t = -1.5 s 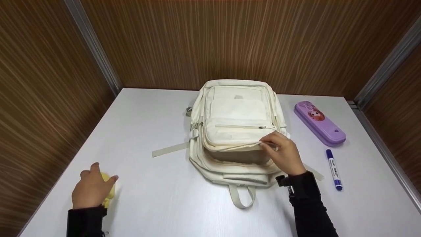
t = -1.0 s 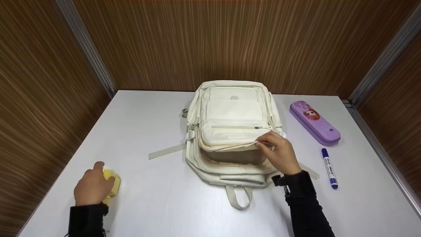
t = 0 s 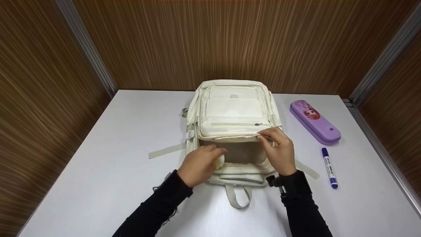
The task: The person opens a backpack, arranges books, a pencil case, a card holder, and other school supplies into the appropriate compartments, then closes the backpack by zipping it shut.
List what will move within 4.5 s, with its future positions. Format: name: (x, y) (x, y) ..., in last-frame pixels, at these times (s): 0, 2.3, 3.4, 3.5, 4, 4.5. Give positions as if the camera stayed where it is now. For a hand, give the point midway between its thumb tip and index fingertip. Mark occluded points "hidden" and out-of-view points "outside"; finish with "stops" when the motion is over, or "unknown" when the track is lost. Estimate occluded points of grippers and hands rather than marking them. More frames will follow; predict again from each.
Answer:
left hand: (223, 155) (233, 137) (226, 134) stops
right hand: (261, 134) (262, 134) (261, 136) (261, 137) (277, 128) unknown

